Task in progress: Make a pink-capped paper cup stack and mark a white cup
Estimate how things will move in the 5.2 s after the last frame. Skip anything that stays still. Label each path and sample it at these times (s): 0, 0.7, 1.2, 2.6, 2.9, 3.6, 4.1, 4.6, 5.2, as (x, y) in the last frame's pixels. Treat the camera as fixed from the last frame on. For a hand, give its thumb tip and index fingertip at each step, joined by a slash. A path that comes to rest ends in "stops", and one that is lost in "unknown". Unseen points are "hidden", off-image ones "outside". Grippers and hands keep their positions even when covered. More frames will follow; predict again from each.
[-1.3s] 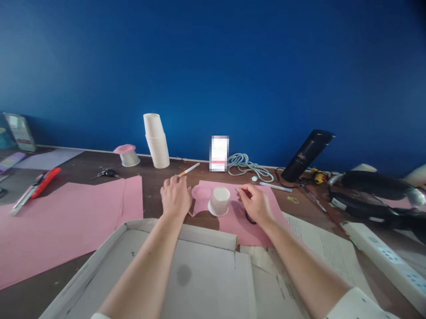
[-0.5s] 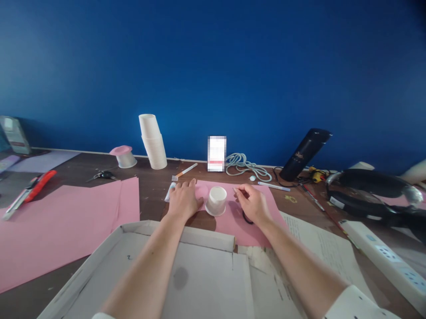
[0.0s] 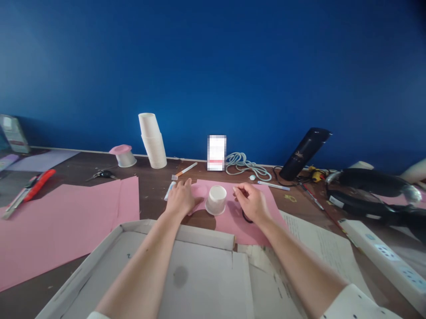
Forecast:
pink paper circle: (200, 191) (194, 190) hidden (219, 185) (221, 188) (219, 194) stops
short white paper cup: (216, 199) (216, 199) (216, 199) (216, 199) (216, 199) (216, 199) (216, 199) (220, 208) (220, 208)
left hand: (201, 196)/(189, 180) (199, 196)/(192, 187) (194, 186)/(197, 182) (209, 182)/(207, 180) (209, 184)/(210, 182) (211, 189)/(209, 188) (214, 189)/(210, 191) (216, 190)/(209, 194) (216, 191)/(213, 192)
right hand: (235, 189)/(234, 192) (235, 189)/(235, 192) (235, 189)/(234, 194) (245, 179)/(236, 188) (237, 182)/(235, 196) (231, 187)/(235, 198) (230, 188)/(235, 199) (228, 189)/(233, 200) (228, 190)/(232, 200)

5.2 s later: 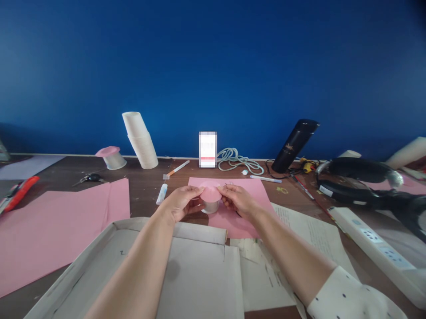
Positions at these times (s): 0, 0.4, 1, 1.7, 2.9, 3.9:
right hand: (218, 186)/(223, 196) (218, 186)/(223, 197) (225, 179)/(223, 186) (209, 197)/(208, 177) (200, 207)/(201, 181) (216, 196)/(210, 180)

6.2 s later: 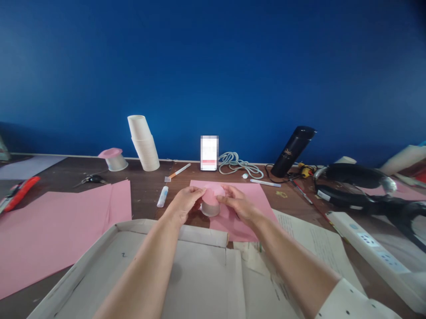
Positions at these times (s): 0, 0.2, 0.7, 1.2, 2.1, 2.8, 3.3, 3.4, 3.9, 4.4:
left hand: (208, 187)/(203, 194) (208, 189)/(204, 193) (208, 188)/(203, 193) (206, 189)/(207, 182) (205, 191)/(212, 187) (207, 191)/(210, 186) (206, 190)/(210, 186) (206, 190)/(210, 186) (207, 190)/(210, 185) (211, 187)/(212, 181)

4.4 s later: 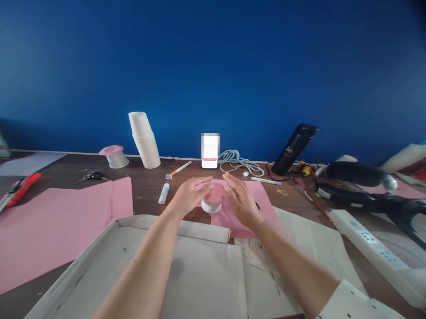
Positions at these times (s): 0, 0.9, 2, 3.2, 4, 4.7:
left hand: (213, 184)/(213, 178) (217, 193)/(221, 182) (217, 194)/(217, 182) (216, 193)/(216, 182) (215, 193)/(215, 181) (212, 198)/(200, 173)
right hand: (227, 189)/(223, 175) (216, 196)/(215, 183) stops

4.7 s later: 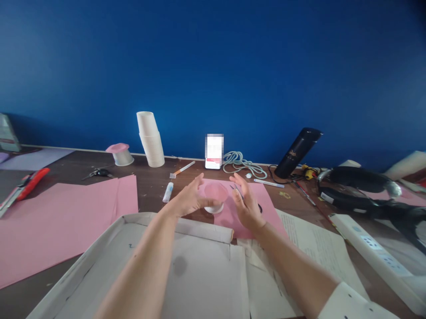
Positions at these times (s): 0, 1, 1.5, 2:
pink paper circle: (215, 191) (205, 173) (198, 169) (179, 151)
short white paper cup: (214, 205) (210, 185) (201, 180) (182, 163)
left hand: (216, 198)/(204, 173) (216, 191)/(208, 180) (207, 184)/(196, 179) (188, 170)/(176, 166)
right hand: (234, 191)/(236, 174) (223, 200)/(237, 174) (217, 204)/(228, 178) (217, 203)/(223, 182)

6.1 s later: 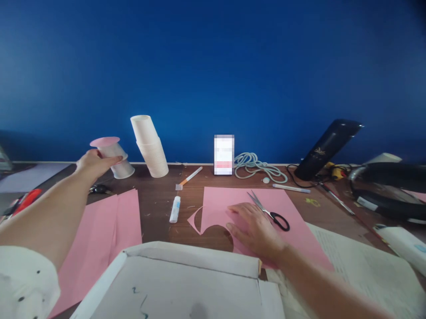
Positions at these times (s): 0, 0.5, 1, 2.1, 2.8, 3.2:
white glue stick: (175, 209) (175, 209) (175, 209) (175, 209) (175, 209) (184, 200)
right hand: (231, 224)/(230, 210) (231, 224)/(230, 211) (231, 224)/(230, 210) (257, 216)/(250, 199) (279, 206)/(282, 209) (269, 214)/(274, 213)

